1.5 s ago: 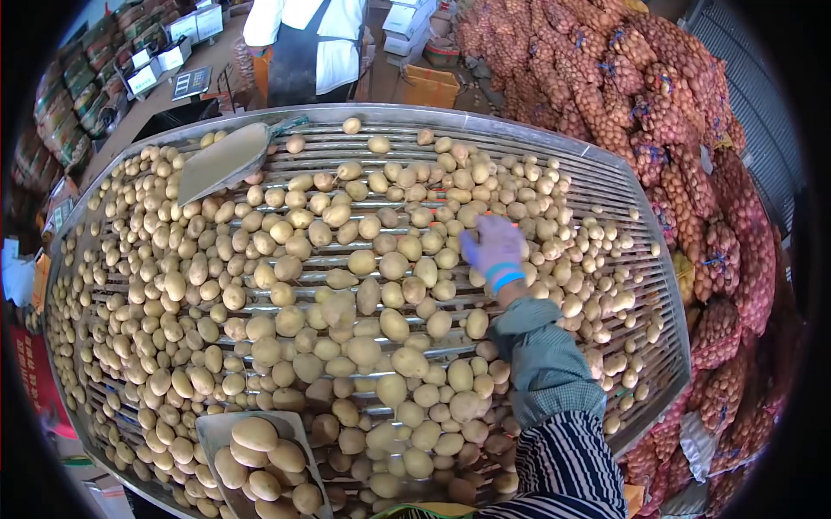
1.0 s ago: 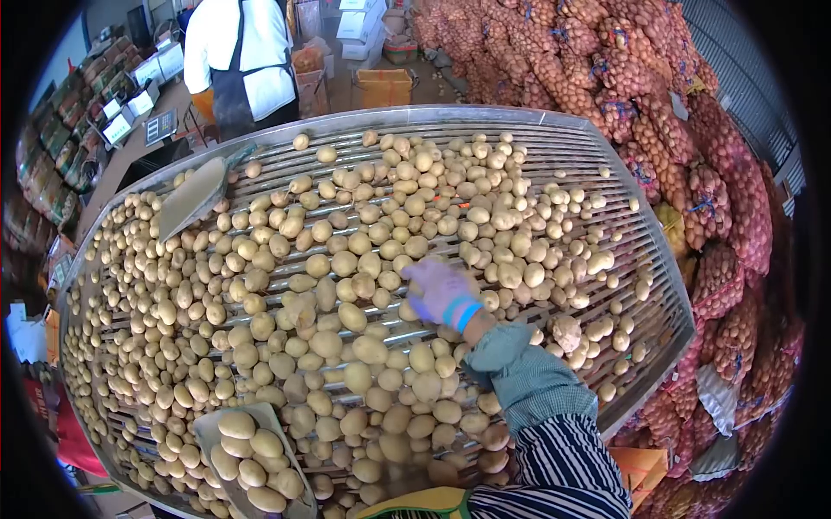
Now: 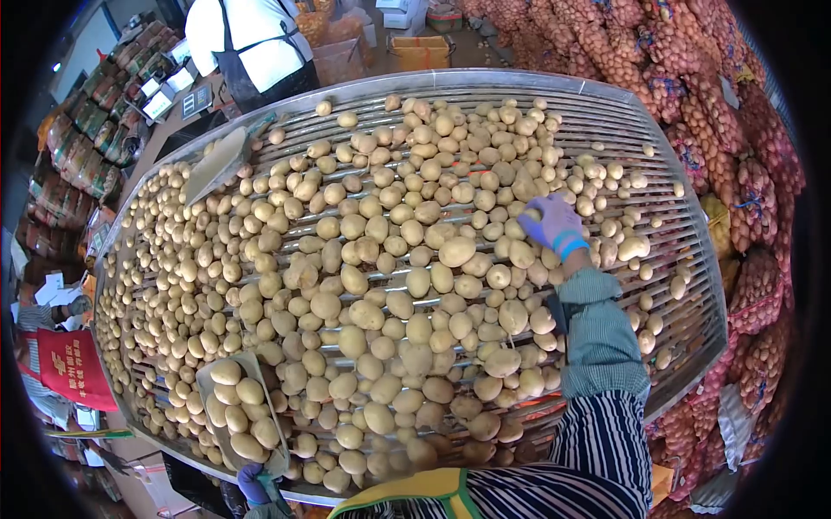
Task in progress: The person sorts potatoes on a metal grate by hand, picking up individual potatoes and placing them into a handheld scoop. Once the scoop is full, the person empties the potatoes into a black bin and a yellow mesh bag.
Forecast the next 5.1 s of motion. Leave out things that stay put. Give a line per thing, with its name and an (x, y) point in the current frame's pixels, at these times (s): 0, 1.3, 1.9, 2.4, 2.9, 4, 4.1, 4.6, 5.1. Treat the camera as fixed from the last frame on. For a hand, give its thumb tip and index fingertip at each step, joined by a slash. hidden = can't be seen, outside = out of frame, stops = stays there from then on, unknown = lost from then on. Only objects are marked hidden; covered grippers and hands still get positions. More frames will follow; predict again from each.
grey-green plastic scoop: (243, 415) (251, 414) (240, 426) (245, 421) (234, 460) outside outside outside outside
pair of yellow potatoes: hidden (238, 423) (204, 421) hidden hidden hidden hidden hidden hidden
yellow potato: hidden hidden hidden hidden hidden (291, 423) (257, 446) outside outside
left hand: (252, 465)/(259, 464) (262, 464)/(254, 445) (259, 466)/(254, 448) (258, 465)/(259, 452) (264, 502)/(265, 498) outside outside outside outside
right hand: (523, 219)/(531, 210) (220, 424)/(223, 399) (203, 433)/(203, 412) (240, 428)/(233, 410) (385, 402)/(386, 390) (295, 435)/(288, 413) (267, 459)/(253, 437) outside outside

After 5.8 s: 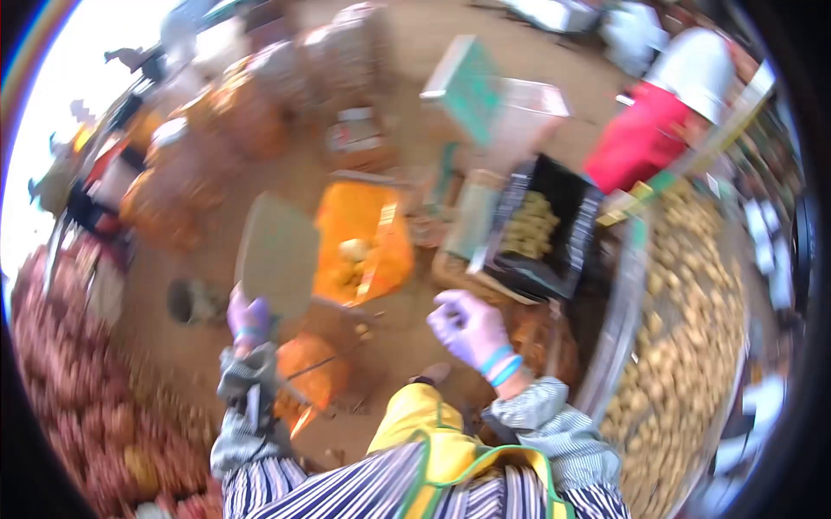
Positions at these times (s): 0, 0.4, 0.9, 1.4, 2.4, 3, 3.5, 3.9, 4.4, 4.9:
grey-green plastic scoop: (277, 257) (515, 295) (575, 495) (599, 441) (638, 316) (637, 313) (642, 324) (643, 320) (650, 297) (654, 309)
yellow potato: hidden hidden hidden hidden (678, 394) (620, 302) (640, 330) (630, 327) (641, 308) (646, 317)
yellow potato: hidden hidden hidden hidden hidden hidden hidden hidden (643, 357) (675, 338)
left hand: (256, 296)/(254, 280) (461, 322)/(462, 323) (541, 492)/(545, 489) (563, 456)/(565, 452) (614, 312)/(614, 307) (615, 314)/(613, 306) (618, 322)/(619, 315) (620, 314)/(621, 310) (629, 298)/(628, 292) (634, 304)/(632, 299)
right hand: (432, 318)/(439, 304) (574, 436)/(582, 431) outside outside (679, 402)/(682, 387) (658, 359)/(664, 350) (652, 368)/(659, 368) (659, 377)/(662, 371) (639, 357)/(649, 352) (690, 353)/(686, 348)

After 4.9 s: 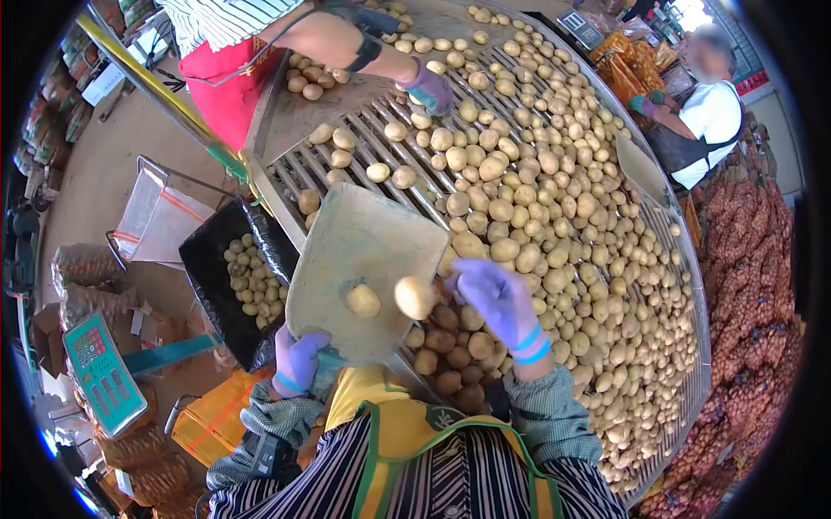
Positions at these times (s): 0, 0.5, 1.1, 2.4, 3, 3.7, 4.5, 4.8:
grey-green plastic scoop: (365, 275) (357, 276) (386, 278) (359, 270) (376, 263) (405, 295) (460, 333) (487, 355)
yellow potato: (364, 301) (338, 316) (372, 314) hidden hidden hidden hidden hidden
yellow potato: (414, 297) (342, 284) (397, 292) hidden hidden hidden hidden hidden
pair of yellow potatoes: hidden hidden (496, 291) (346, 270) (364, 266) (395, 298) (448, 330) (478, 352)
yellow potato: hidden hidden hidden hidden hidden (529, 313) (554, 359) (565, 370)
left hand: (320, 339)/(325, 314) (316, 340)/(322, 315) (338, 341)/(344, 313) (325, 330)/(327, 316) (337, 324)/(336, 297) (361, 347)/(362, 310) (401, 375)/(404, 355) (429, 392)/(436, 371)
right hand: (460, 282)/(456, 265) (450, 277)/(437, 252) (524, 272)/(488, 253) (464, 233)/(491, 209) (534, 290)/(552, 273) (532, 315)/(532, 301) (576, 356)/(557, 337) (586, 374)/(572, 351)

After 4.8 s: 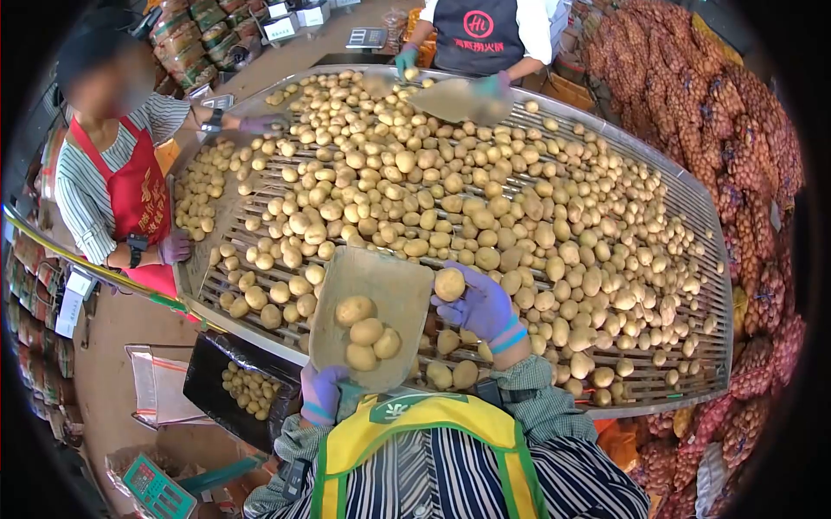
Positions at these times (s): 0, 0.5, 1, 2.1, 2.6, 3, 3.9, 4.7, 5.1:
grey-green plastic scoop: (371, 318) (397, 328) (366, 303) (413, 294) (416, 288) (422, 289) (428, 291) (429, 311) (423, 308)
yellow potato: (449, 284) (394, 299) (361, 278) (409, 268) hidden hidden hidden hidden hidden
yellow potato: hidden hidden hidden (526, 241) (472, 238) (422, 265) (438, 273) (439, 292) (428, 285)
yellow potato: hidden hidden hidden hidden hidden hidden (483, 223) (520, 282) (515, 279)
left hand: (340, 370)/(342, 354) (368, 378)/(369, 360) (349, 357)/(348, 345) (376, 336)/(375, 325) (380, 329)/(384, 316) (382, 327)/(386, 313) (391, 333)/(392, 317) (391, 355)/(392, 338) (397, 355)/(397, 340)
right hand: (468, 273)/(447, 266) (475, 285)/(482, 264) (485, 281)/(521, 251) (525, 237)/(528, 234) (482, 228)/(470, 232) (543, 254)/(553, 247) (486, 217)/(477, 214) (526, 288)/(532, 269) (511, 290)/(517, 269)

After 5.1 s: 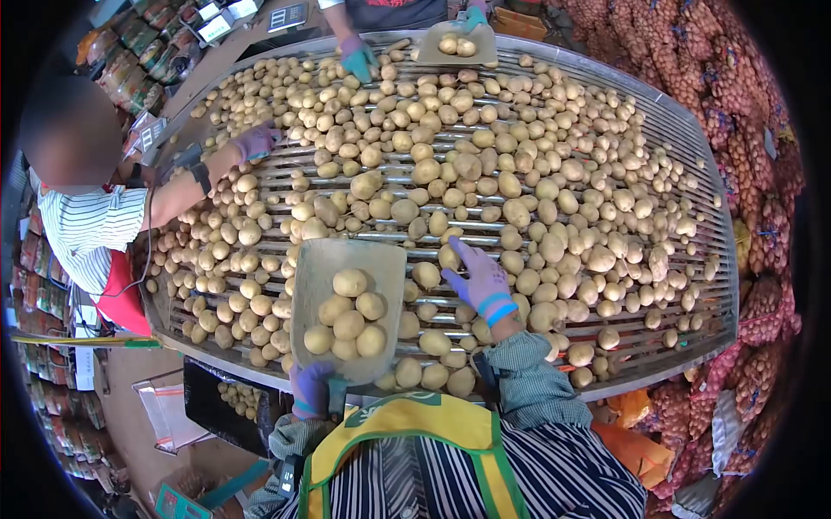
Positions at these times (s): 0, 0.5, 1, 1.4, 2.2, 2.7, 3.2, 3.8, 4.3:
large oval yellow potato: hidden hidden hidden hidden hidden hidden (548, 208) (518, 250) (392, 280)
right hand: (447, 271)/(453, 244) (442, 241)/(446, 241) (452, 233)/(451, 238) (464, 220)/(473, 229) (434, 256)/(451, 242) (448, 270)/(461, 257) (552, 197)/(556, 200) (508, 258)/(515, 230) (396, 266)/(383, 255)

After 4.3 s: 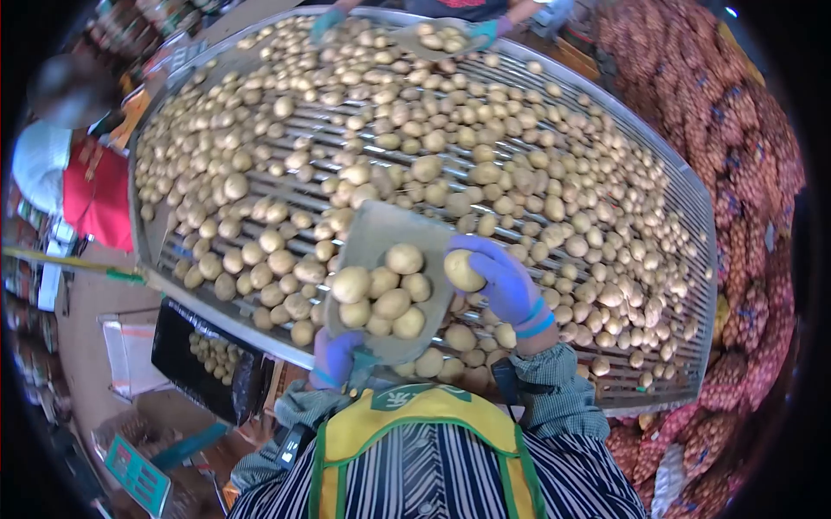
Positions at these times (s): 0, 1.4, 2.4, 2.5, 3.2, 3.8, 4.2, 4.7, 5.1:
grey-green plastic scoop: (390, 283) (394, 287) (374, 290) (377, 281) (377, 283) (403, 273) (413, 273) (417, 276) (405, 276)
large oval yellow potato: (464, 270) (382, 311) (415, 268) (409, 256) (399, 254) (432, 246) (450, 246) (456, 259) (441, 258)
left hand: (358, 336)/(363, 323) (355, 339)/(364, 310) (338, 338)/(337, 326) (345, 336)/(347, 328) (347, 332)/(352, 328) (363, 325)/(367, 327) (373, 323)/(379, 321) (376, 315)/(381, 305) (366, 317)/(369, 302)
right hand: (475, 257)/(457, 243) (389, 296)/(391, 308) (563, 303)/(588, 298) (556, 306)/(581, 296) (642, 239)/(651, 241) (578, 236)/(588, 227) (573, 282)/(577, 273) (619, 290)/(629, 276) (620, 293)/(624, 296)

